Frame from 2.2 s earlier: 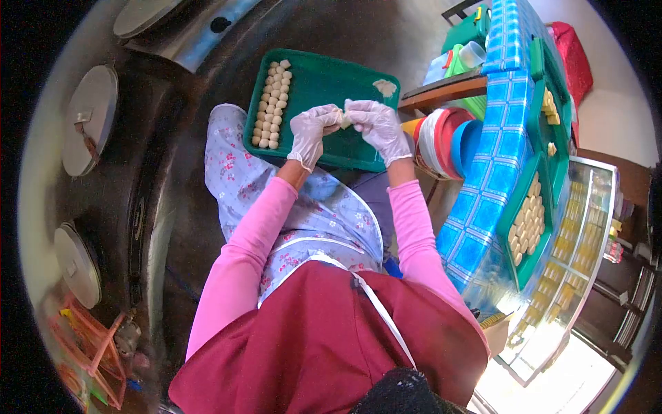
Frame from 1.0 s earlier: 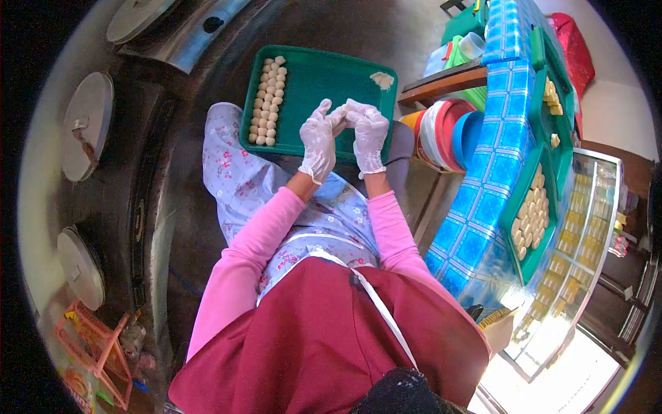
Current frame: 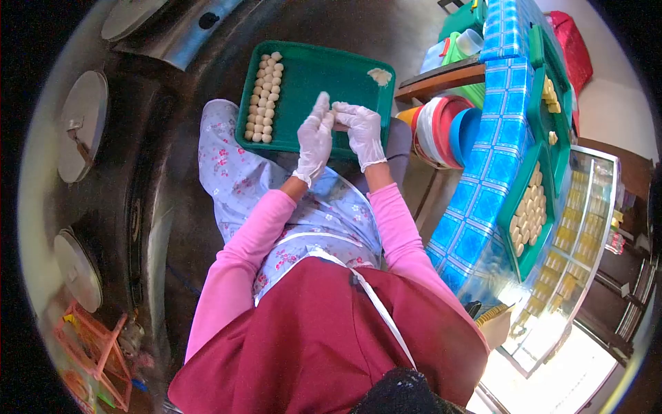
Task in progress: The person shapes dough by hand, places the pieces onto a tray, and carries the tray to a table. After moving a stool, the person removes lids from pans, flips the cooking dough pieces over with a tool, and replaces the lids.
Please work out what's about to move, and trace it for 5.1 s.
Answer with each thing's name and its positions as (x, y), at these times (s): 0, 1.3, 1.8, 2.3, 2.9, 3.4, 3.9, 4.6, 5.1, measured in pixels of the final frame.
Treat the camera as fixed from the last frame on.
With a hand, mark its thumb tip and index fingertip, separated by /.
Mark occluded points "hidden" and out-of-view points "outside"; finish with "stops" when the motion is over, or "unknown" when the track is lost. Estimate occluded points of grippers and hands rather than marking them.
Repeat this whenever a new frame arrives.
small dough ball: (332, 115) (277, 57) (283, 59) stops
small dough ball: hidden hidden hidden hidden (342, 117) (358, 110) (344, 102) (337, 104) (347, 112)
ragged lump of dough: hidden (343, 106) (342, 110) (342, 114) (345, 127) (378, 106) (347, 121) stops
left hand: (330, 113)/(325, 98) (287, 112)/(292, 108) (287, 112)/(292, 107) (336, 125)/(346, 126) (343, 120)/(345, 115) (361, 108)/(356, 115) (339, 100)/(339, 93) (334, 100)/(334, 95) (347, 110)/(348, 107)
right hand: (338, 111)/(338, 104) (280, 58)/(281, 61) (302, 57)/(299, 44) (341, 112)/(344, 112) (348, 129)/(352, 127) (390, 104)/(383, 102) (389, 78)/(392, 80) (360, 96)/(355, 102) (353, 109)/(353, 109)

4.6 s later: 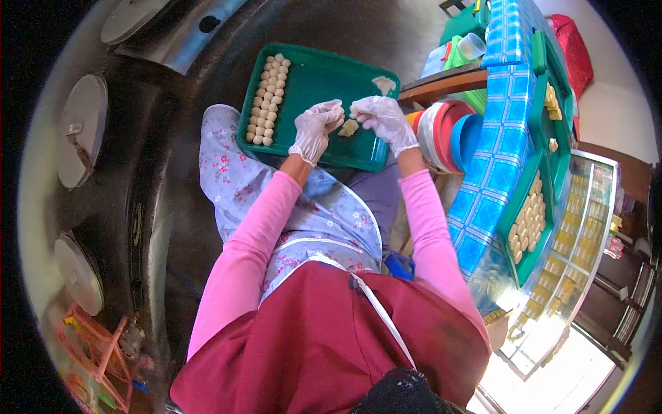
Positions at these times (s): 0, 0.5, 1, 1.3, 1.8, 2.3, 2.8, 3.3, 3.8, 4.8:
small dough ball: (339, 111) (351, 121) (348, 122) (344, 119) (344, 119) (340, 125) (322, 119) (351, 119) (358, 124) (353, 127)
left hand: (337, 107)/(336, 101) (349, 118)/(350, 115) (345, 120)/(346, 116) (340, 117)/(340, 110) (338, 120)/(340, 116) (337, 122)/(336, 118) (318, 119)/(318, 113) (351, 117)/(351, 113) (347, 119)/(349, 113) (344, 128)/(347, 121)
right hand: (362, 103)/(357, 109) (356, 116)/(355, 116) (354, 118)/(352, 115) (351, 123)/(351, 120) (349, 123)/(348, 117) (388, 102)/(388, 103) (370, 108)/(375, 109) (353, 134)/(355, 133) (372, 123)/(366, 120) (355, 128)/(355, 122)

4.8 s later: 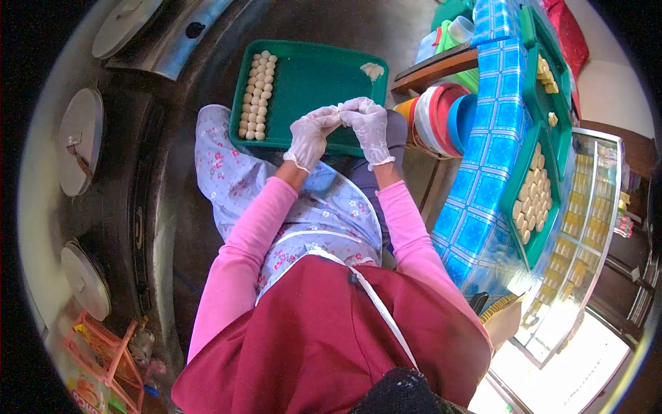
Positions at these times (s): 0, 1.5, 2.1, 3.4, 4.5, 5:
small dough ball: (339, 112) (310, 104) (263, 132) stops
small dough ball: hidden hidden hidden (337, 114) (324, 89) (330, 93)
left hand: (333, 115)/(335, 108) (307, 97)/(310, 99) (163, 125)/(176, 111) (340, 113)/(340, 107) (318, 90)/(322, 83) (325, 95)/(328, 89)
right hand: (343, 114)/(343, 108) (326, 112)/(326, 100) (266, 129)/(262, 123) (345, 122)/(347, 123) (364, 78)/(364, 77) (336, 97)/(335, 93)

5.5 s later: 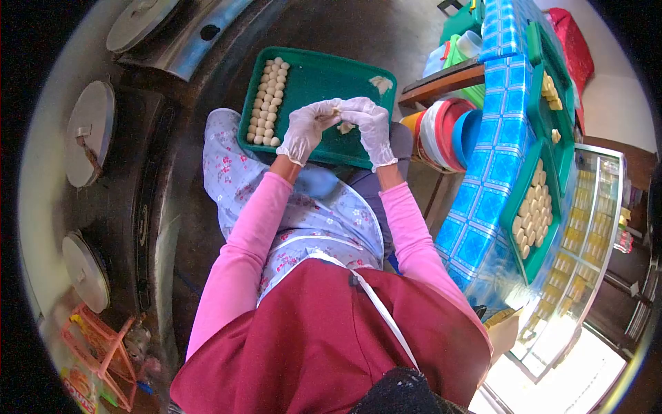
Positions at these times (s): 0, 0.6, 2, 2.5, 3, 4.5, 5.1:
small dough ball: (337, 110) (337, 115) (278, 134) stops
small dough ball: hidden hidden hidden hidden (343, 124) (327, 103) (338, 111)
left hand: (333, 109)/(336, 102) (333, 112)/(329, 105) (213, 128)/(206, 112) (296, 125)/(301, 121) (343, 123)/(346, 120) (324, 104)/(324, 99) (337, 113)/(340, 108)
right hand: (343, 114)/(345, 109) (347, 110)/(345, 108) (280, 134)/(279, 129) (340, 128)/(347, 124) (347, 128)/(345, 118) (372, 88)/(372, 89) (342, 115)/(344, 110)

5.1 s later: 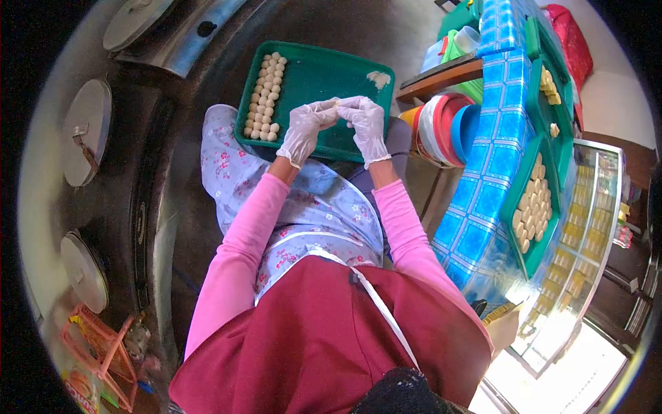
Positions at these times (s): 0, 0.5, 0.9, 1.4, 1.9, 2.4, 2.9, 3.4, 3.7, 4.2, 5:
small dough ball: (336, 105) (335, 113) (331, 113) (331, 116) (324, 116) (261, 116) (277, 125) (303, 129) hidden hidden (277, 115)
left hand: (335, 107)/(338, 102) (332, 112)/(334, 107) (333, 111)/(323, 98) (326, 113)/(329, 110) (317, 125)/(297, 99) (249, 122)/(252, 113) (290, 131)/(289, 116) (303, 133)/(310, 127) (310, 128)/(307, 118) (295, 119)/(298, 115) (237, 99)/(231, 103)
right hand: (340, 109)/(342, 104) (341, 118)/(341, 111) (348, 110)/(346, 103) (336, 121)/(335, 112) (332, 112)/(327, 107) (271, 117)/(268, 111) (282, 134)/(285, 127) (306, 137)/(306, 132) (337, 124)/(329, 121) (357, 131)/(356, 130) (310, 120)/(305, 121)

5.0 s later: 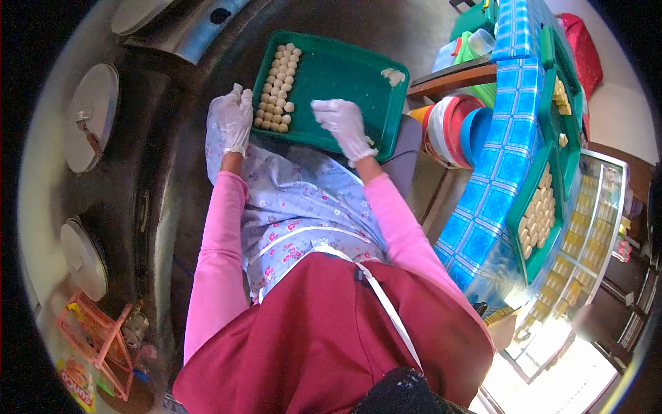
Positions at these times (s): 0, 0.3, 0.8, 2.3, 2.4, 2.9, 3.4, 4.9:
green tray of dough balls: (329, 95) (337, 97) (359, 89) (506, 219) (518, 223) (548, 210) (550, 201) hidden
green tray of flattened dough discs: (536, 213) (536, 213) (536, 213) (555, 246) (557, 246) (574, 255) (574, 255) hidden
left hand: (250, 89)/(243, 92) (273, 99)/(272, 103) (263, 94)/(271, 98) (482, 162)/(473, 159) (502, 174)/(494, 168) (538, 198)/(538, 181) (412, 115)/(400, 93) (109, 180)/(115, 178)
right hand: (324, 114)/(318, 114) (300, 122)/(300, 121) (431, 109)/(447, 96) (541, 274)/(542, 276) (543, 273)/(543, 276) (566, 251)/(563, 255) (571, 190)/(566, 187) (121, 2)/(123, 3)

